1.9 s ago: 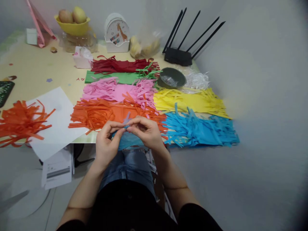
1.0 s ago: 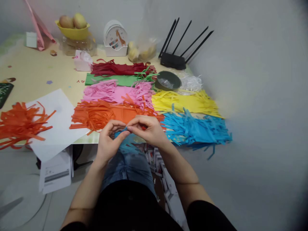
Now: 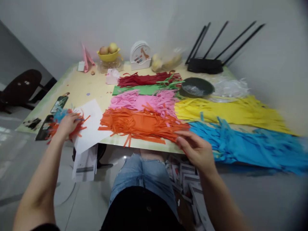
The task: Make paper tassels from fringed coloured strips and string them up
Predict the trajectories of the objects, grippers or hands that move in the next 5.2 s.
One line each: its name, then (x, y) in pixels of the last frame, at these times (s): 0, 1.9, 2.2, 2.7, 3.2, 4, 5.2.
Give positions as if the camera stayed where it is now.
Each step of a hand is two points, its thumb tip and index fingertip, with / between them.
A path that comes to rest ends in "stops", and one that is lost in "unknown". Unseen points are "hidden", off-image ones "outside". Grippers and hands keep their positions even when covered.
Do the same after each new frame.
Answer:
blue fringed paper strip: hidden (156, 62) (163, 134) (154, 119) (157, 128) (148, 127) (161, 121)
left hand: (82, 117)/(78, 115) (148, 88)/(141, 90) (147, 129)/(141, 130) (141, 118)/(130, 123) (127, 127)/(133, 135) (141, 137)/(153, 118) (138, 122)/(141, 125)
right hand: (179, 136)/(176, 133) (277, 117)/(264, 109) (163, 143)/(157, 130) (178, 118)/(180, 117) (194, 125)/(187, 134) (166, 126)/(166, 131) (187, 125)/(179, 130)

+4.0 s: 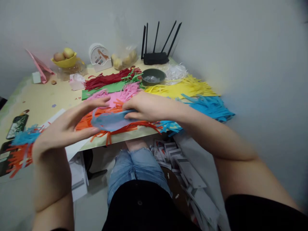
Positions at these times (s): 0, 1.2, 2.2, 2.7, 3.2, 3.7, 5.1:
blue fringed paper strip: (113, 121) (121, 112) (122, 114) (119, 118) (123, 119) (122, 121) (118, 107)
left hand: (106, 130)/(113, 111) (101, 118)/(107, 120) (110, 118)/(113, 118) (107, 121)/(107, 125) (114, 122)/(114, 123) (112, 126)/(112, 129) (113, 114)/(116, 111)
right hand: (129, 116)/(130, 120) (139, 109)/(138, 115) (135, 112)/(132, 111) (132, 116)/(128, 117) (134, 118)/(133, 117) (137, 121)/(132, 121) (116, 108)/(114, 109)

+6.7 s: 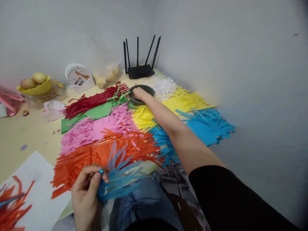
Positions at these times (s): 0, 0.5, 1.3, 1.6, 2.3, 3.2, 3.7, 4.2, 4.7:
blue fringed paper strip: (115, 181) (114, 180) (108, 172) (110, 173) (113, 176) (117, 178) (112, 184) (50, 188) outside
left hand: (99, 171)/(100, 173) (96, 175)/(96, 175) (96, 187)/(97, 187) (97, 190)/(99, 189) (103, 191)/(105, 188) (104, 199)/(103, 189) (81, 214)/(86, 208) unknown
right hand: (131, 98)/(133, 95) (137, 92)/(136, 92) (97, 191)/(95, 183) (97, 193)/(97, 190) (101, 193)/(101, 190) (100, 195)/(100, 195) (91, 194)/(91, 192) (104, 125)/(104, 126) (103, 105)/(104, 101)

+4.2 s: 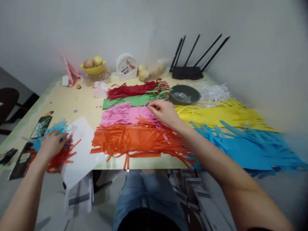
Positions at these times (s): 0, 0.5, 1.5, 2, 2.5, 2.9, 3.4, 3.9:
blue fringed paper strip: (89, 141) (55, 130) stops
red fringed paper strip: hidden (140, 84) (139, 81) (119, 69) (71, 38) (127, 128) (146, 132) (155, 143)
right hand: (148, 106)/(146, 107) (141, 91)/(143, 88) (140, 87)/(138, 88) unknown

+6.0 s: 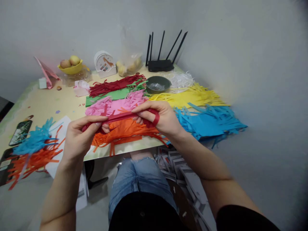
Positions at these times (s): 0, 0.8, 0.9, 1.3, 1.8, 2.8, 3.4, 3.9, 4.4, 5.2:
red fringed paper strip: (120, 117) (121, 119) (121, 119) (119, 121) (127, 127) (124, 112) (126, 101) (111, 99) (115, 105) (112, 110)
left hand: (103, 122)/(104, 120) (108, 125)/(106, 126) (108, 125)/(105, 123) (108, 127)/(106, 127) (122, 129)/(126, 128) (120, 109)/(123, 107) (121, 96)/(119, 96) (100, 85)/(99, 87) (109, 94)/(107, 93) (113, 105)/(112, 105)
right hand: (135, 114)/(132, 113) (134, 117)/(133, 116) (132, 119)/(132, 116) (134, 123)/(130, 121) (138, 127)/(131, 131) (125, 113)/(125, 114) (124, 96)/(120, 97) (150, 81)/(151, 81) unknown

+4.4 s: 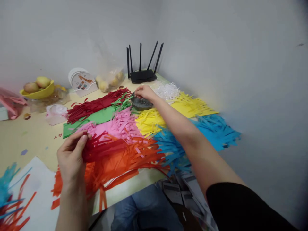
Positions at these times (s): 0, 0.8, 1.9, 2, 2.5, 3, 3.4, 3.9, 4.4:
red fringed paper strip: (97, 148) (88, 179) (94, 184) (94, 183) (88, 153) (84, 137) (84, 138) (85, 139) (82, 143)
left hand: (86, 136)/(83, 133) (88, 168)/(88, 166) (91, 173)/(94, 170) (93, 172)/(96, 170) (86, 140)/(86, 139) (81, 125)/(80, 125) (83, 125)/(81, 123) (84, 125)/(81, 123) (81, 127)/(80, 126)

